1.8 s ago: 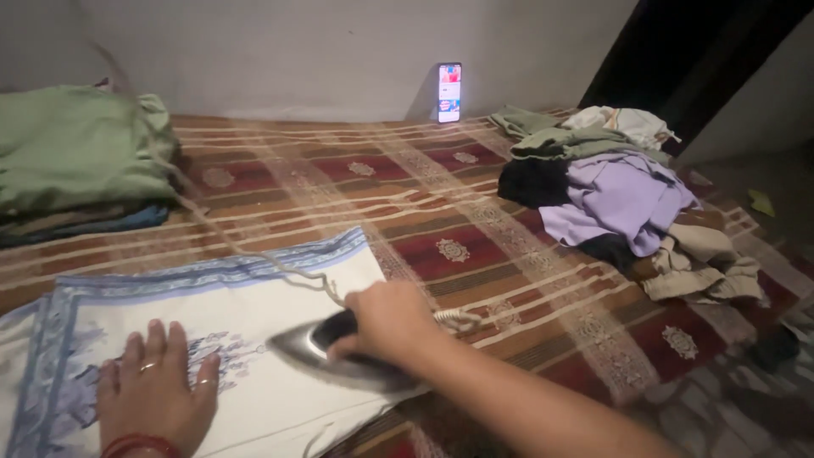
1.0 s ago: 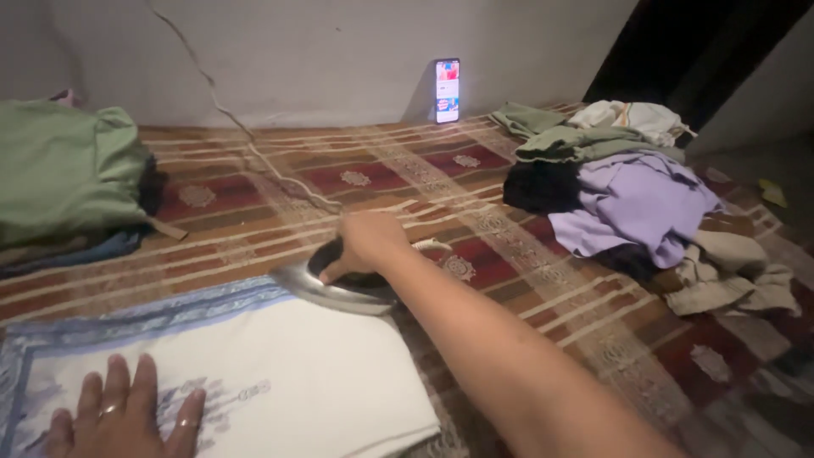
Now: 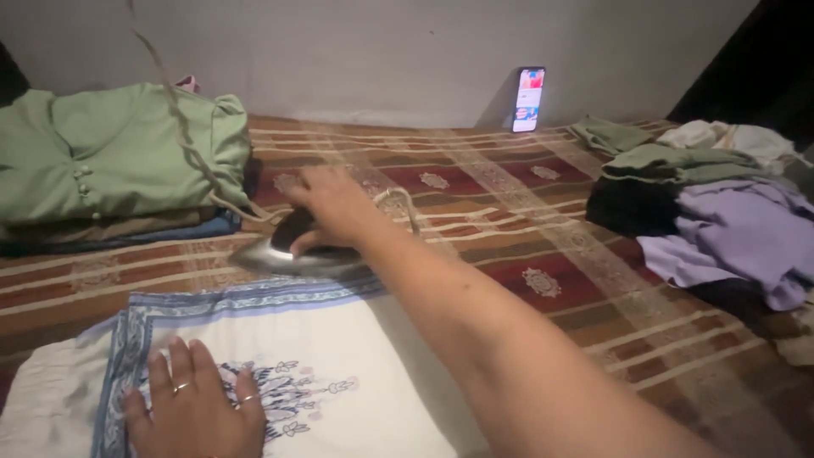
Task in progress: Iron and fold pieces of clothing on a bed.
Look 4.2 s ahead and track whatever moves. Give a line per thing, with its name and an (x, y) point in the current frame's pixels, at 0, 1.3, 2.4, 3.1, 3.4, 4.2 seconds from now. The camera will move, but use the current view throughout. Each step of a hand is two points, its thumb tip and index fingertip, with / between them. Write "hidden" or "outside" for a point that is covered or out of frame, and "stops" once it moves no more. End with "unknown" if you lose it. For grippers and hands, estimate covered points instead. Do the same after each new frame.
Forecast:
black and silver clothes iron: (308, 248) (314, 229) stops
white trousers with blue border: (261, 375) (206, 406) (207, 413) (220, 399) (242, 400) (318, 404)
left hand: (244, 379)/(189, 347) outside/(36, 414) (49, 449)/(27, 403) (130, 448)/(56, 440) unknown
right hand: (295, 253)/(287, 198) outside/(59, 398) (324, 359)/(336, 326) (303, 401)/(294, 372) (321, 294)/(313, 266) (400, 239)/(388, 210)

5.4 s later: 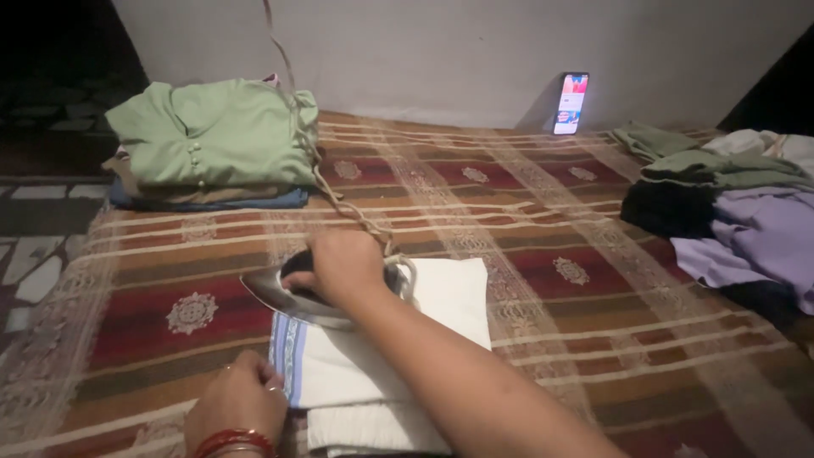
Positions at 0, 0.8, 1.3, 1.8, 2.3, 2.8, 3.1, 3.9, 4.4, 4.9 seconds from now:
black and silver clothes iron: (318, 290) (432, 289) (441, 216) (446, 212) stops
white trousers with blue border: (379, 350) (379, 350) (387, 332) (383, 317) (195, 138) (145, 93) (143, 103) (242, 111) stops
olive green ribbed garment: (706, 167) (706, 167) (706, 167) (706, 167) (706, 167) (706, 167) (706, 167) (706, 167) (706, 167) outside
left hand: (273, 376)/(262, 374) (314, 354)/(267, 324) (321, 361)/(300, 358) (323, 331)/(294, 271) (112, 154)/(76, 59) (135, 161)/(119, 123) (122, 166)/(107, 128) unknown
right hand: (282, 290)/(314, 258) (420, 300)/(431, 260) (410, 240)/(427, 201) (423, 331)/(450, 282) (306, 146)/(292, 75) (185, 132)/(181, 92) (206, 68)/(219, 40) (561, 279)/(576, 228) (722, 217)/(749, 191) (757, 179)/(764, 171)

